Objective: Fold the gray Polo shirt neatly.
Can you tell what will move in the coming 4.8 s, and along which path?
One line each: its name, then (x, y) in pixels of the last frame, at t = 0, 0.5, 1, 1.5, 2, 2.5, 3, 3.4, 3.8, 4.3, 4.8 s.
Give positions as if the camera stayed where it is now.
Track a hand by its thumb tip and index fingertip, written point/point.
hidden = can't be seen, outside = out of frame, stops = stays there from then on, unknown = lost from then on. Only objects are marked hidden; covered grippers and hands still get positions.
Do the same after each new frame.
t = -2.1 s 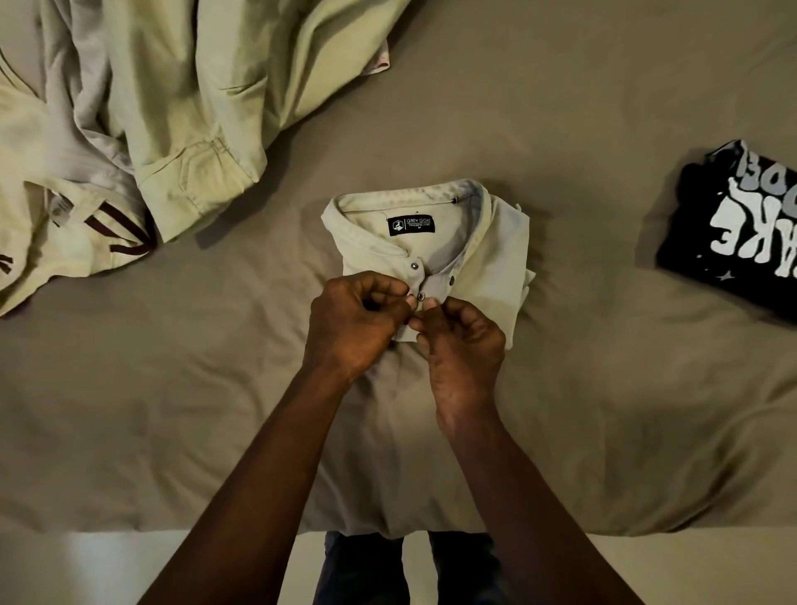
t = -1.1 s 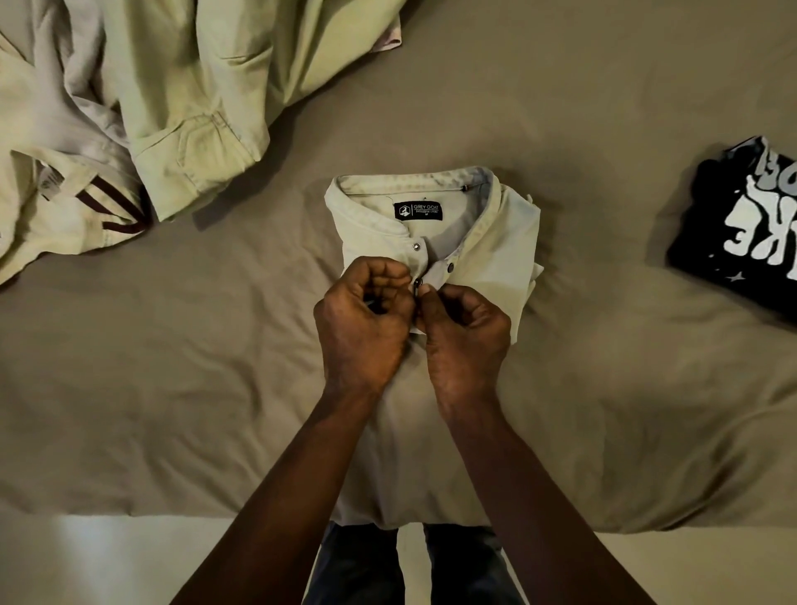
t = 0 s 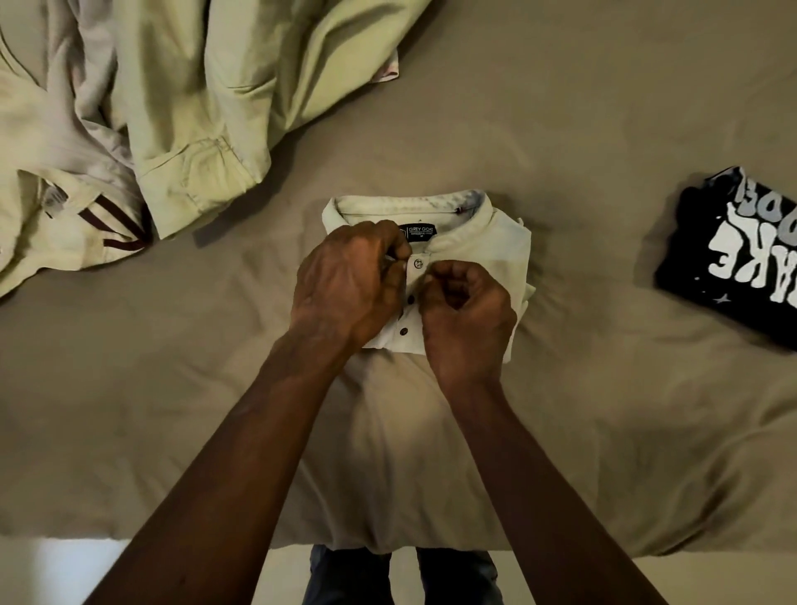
light gray buttoned polo shirt: (426, 272) (427, 271) (428, 271) (428, 269) (424, 277) (427, 274) (427, 281) (490, 294) (757, 305) (785, 274) outside
folded black printed T-shirt: (740, 257) (740, 257) (740, 257) (740, 257) (740, 257) (740, 257) (740, 257) (740, 257) (740, 257) (740, 257) (657, 289)
left hand: (397, 263)/(404, 255) (412, 258)/(407, 247) (415, 257)/(411, 247) (414, 254)/(421, 244) (349, 207)/(342, 206) (353, 270)/(344, 298) (382, 262)/(345, 244) (461, 285)/(475, 250) (710, 294)/(702, 247) (762, 258)/(707, 205) (790, 311)/(777, 274)
right hand: (429, 277)/(431, 269) (428, 270)/(424, 275) (430, 273)/(419, 280) (428, 272)/(419, 278) (462, 226)/(456, 217) (459, 266)/(497, 231) (482, 283)/(541, 286) (553, 296)/(547, 285) outside outside outside

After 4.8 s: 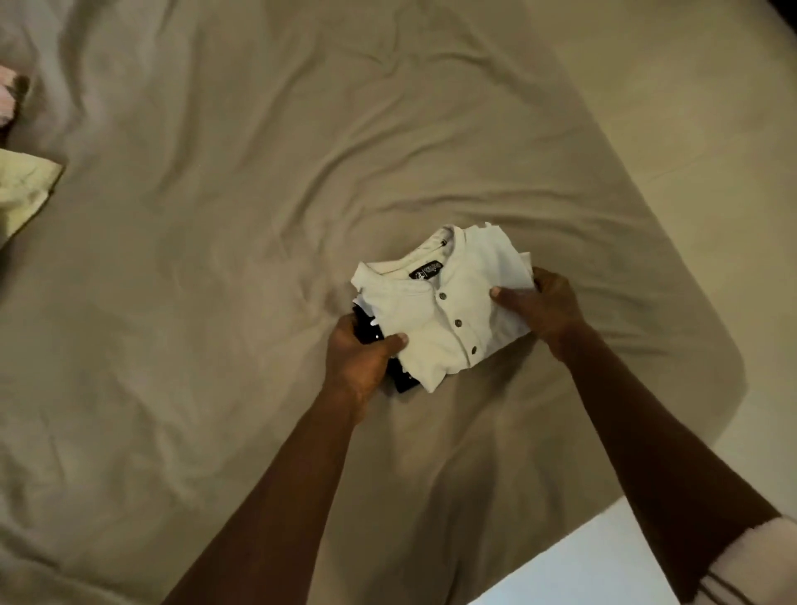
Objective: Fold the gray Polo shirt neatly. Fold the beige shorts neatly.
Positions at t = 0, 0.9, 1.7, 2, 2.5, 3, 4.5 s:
beige cargo pants: (22, 190) outside hidden hidden hidden hidden hidden
left hand: (405, 341)/(380, 318) outside unknown
right hand: (490, 289)/(505, 280) outside unknown

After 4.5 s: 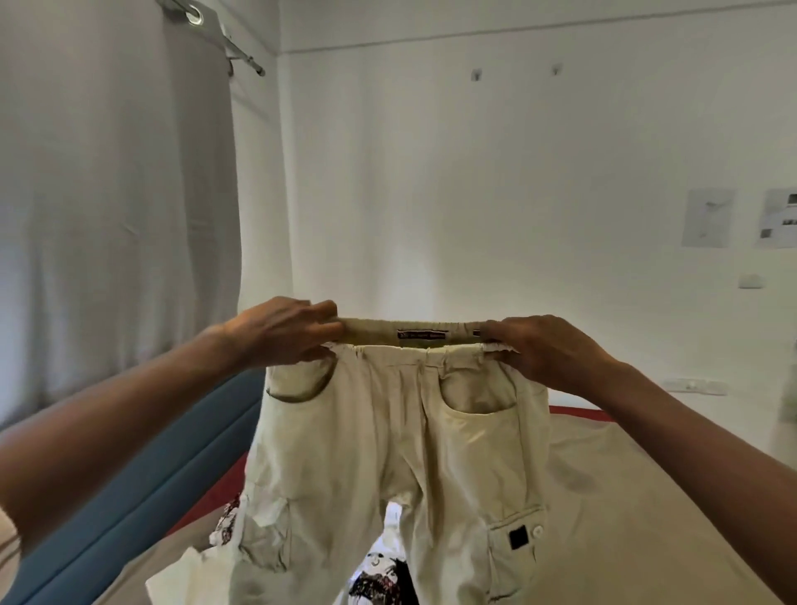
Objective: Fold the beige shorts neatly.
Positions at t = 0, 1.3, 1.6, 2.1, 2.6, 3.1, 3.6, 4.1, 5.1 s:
beige cargo pants: (398, 462) outside outside outside outside outside outside outside (458, 526)
left hand: (326, 355)/(343, 327) (445, 527)/(440, 519) (452, 550)/(465, 540) (413, 557)/(431, 551) outside (475, 596)/(435, 575) outside/(422, 588) (461, 469)/(443, 410) (388, 487)/(431, 516)
right hand: (494, 351)/(474, 325) (450, 528)/(441, 511) (454, 537)/(456, 528) (498, 585)/(477, 544) (522, 593)/(494, 562) (535, 553)/(503, 523) (520, 520)/(495, 505) (447, 438)/(440, 430) (481, 329)/(502, 376)

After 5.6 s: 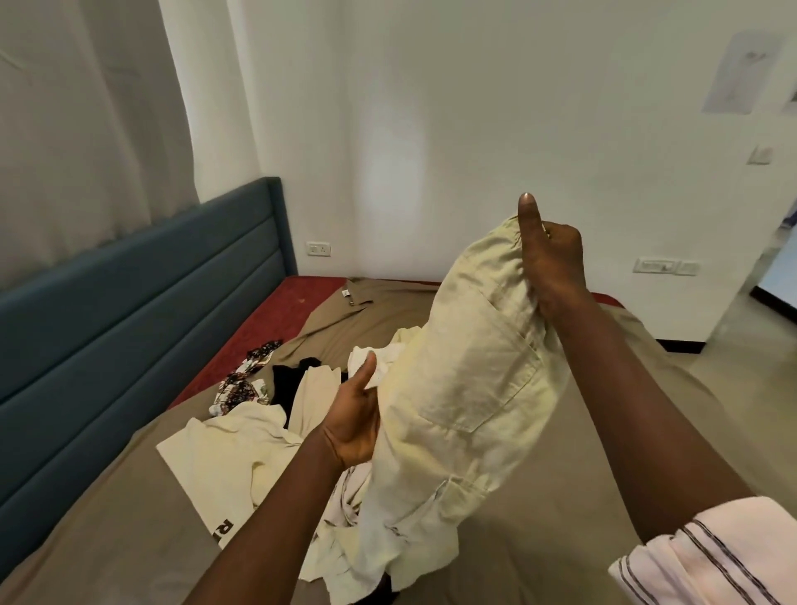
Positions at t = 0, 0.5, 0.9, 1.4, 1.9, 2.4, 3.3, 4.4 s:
beige cargo pants: (448, 418) (427, 391) (435, 369) (464, 386) (479, 400) (499, 417) (349, 408) (520, 574)
left hand: (380, 360)/(426, 378) (344, 292)/(359, 293) (361, 252)/(359, 267) (368, 287)/(376, 306) (363, 319)/(374, 350) (398, 372)/(409, 382) (188, 275)/(205, 300) (517, 480)/(506, 488)
right hand: (523, 193)/(546, 247) (542, 182)/(558, 233) (568, 99)/(568, 171) (584, 143)/(583, 200) (605, 174)/(596, 226) (587, 203)/(595, 257) (456, 194)/(452, 263) (616, 527)/(632, 541)

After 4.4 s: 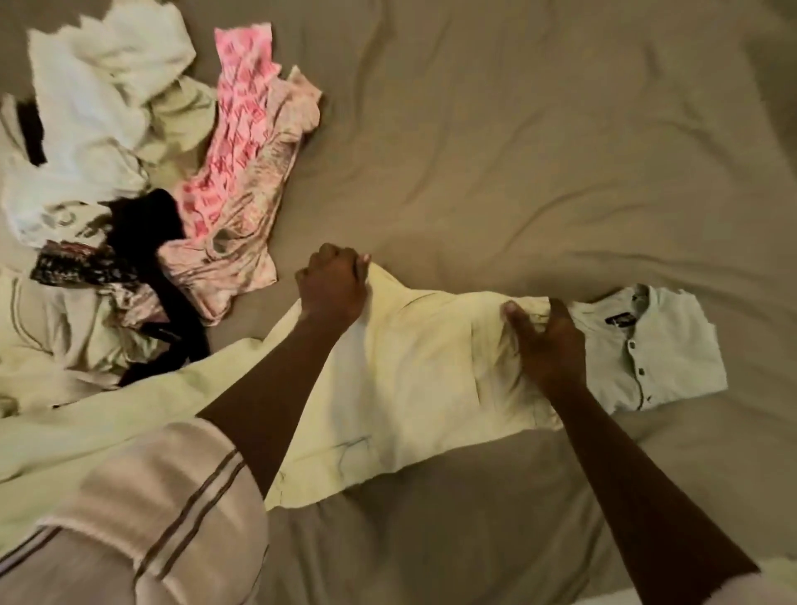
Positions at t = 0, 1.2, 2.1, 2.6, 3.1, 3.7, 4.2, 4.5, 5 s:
beige cargo pants: (361, 399) (132, 467) (140, 461) (145, 471) (147, 454) (195, 443) (274, 407) (282, 407) (275, 400)
taupe gray garment: (75, 324) (30, 307) outside stops
left hand: (361, 256)/(350, 267) outside outside outside outside (146, 367)/(146, 343) (234, 303)/(234, 299) (256, 328)/(250, 317) (263, 376)/(251, 374)
right hand: (513, 301)/(534, 306) (42, 342)/(69, 338) (25, 495)/(24, 448) outside/(25, 385) (24, 347)/(47, 345) (293, 303)/(299, 282) (363, 253)/(358, 251) (356, 281)/(346, 273) (297, 331)/(276, 315)

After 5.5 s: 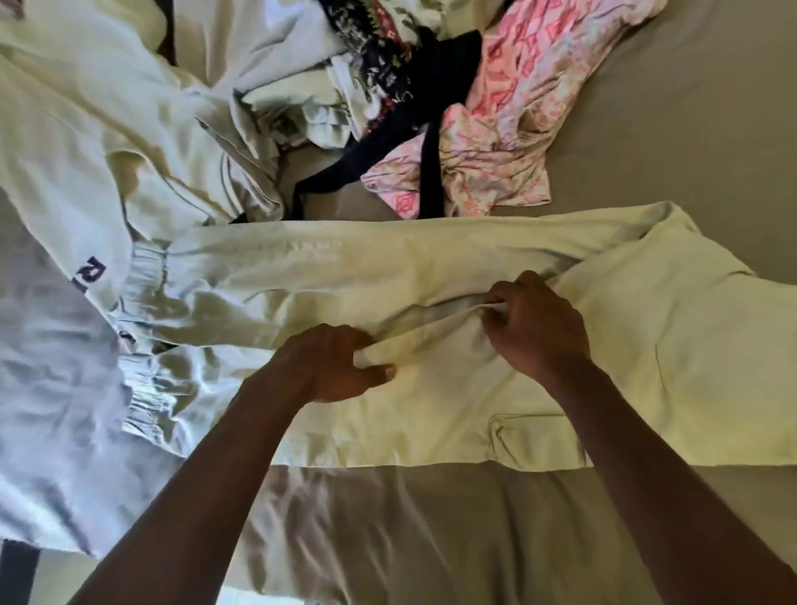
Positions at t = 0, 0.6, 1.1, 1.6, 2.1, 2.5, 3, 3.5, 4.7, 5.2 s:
beige cargo pants: (467, 355) (408, 319) (368, 303) (377, 306) (335, 316) (335, 326) (364, 320) (415, 325) (520, 329) (578, 341)
left hand: (398, 370)/(375, 337) (204, 282)/(191, 279) (155, 262)/(155, 254) (139, 245)/(138, 266) (145, 263)/(153, 292) (110, 253)/(96, 252) (110, 248)/(101, 245) (393, 261)/(395, 253) (546, 196)/(520, 209) (682, 180)/(629, 202)
right hand: (484, 307)/(485, 304) (472, 258)/(474, 252) (259, 224)/(281, 227) (313, 235)/(317, 227) (192, 330)/(210, 265) (204, 347)/(201, 281) (208, 342)/(209, 290) (574, 251)/(607, 227) (630, 293)/(664, 259) (756, 311)/outside

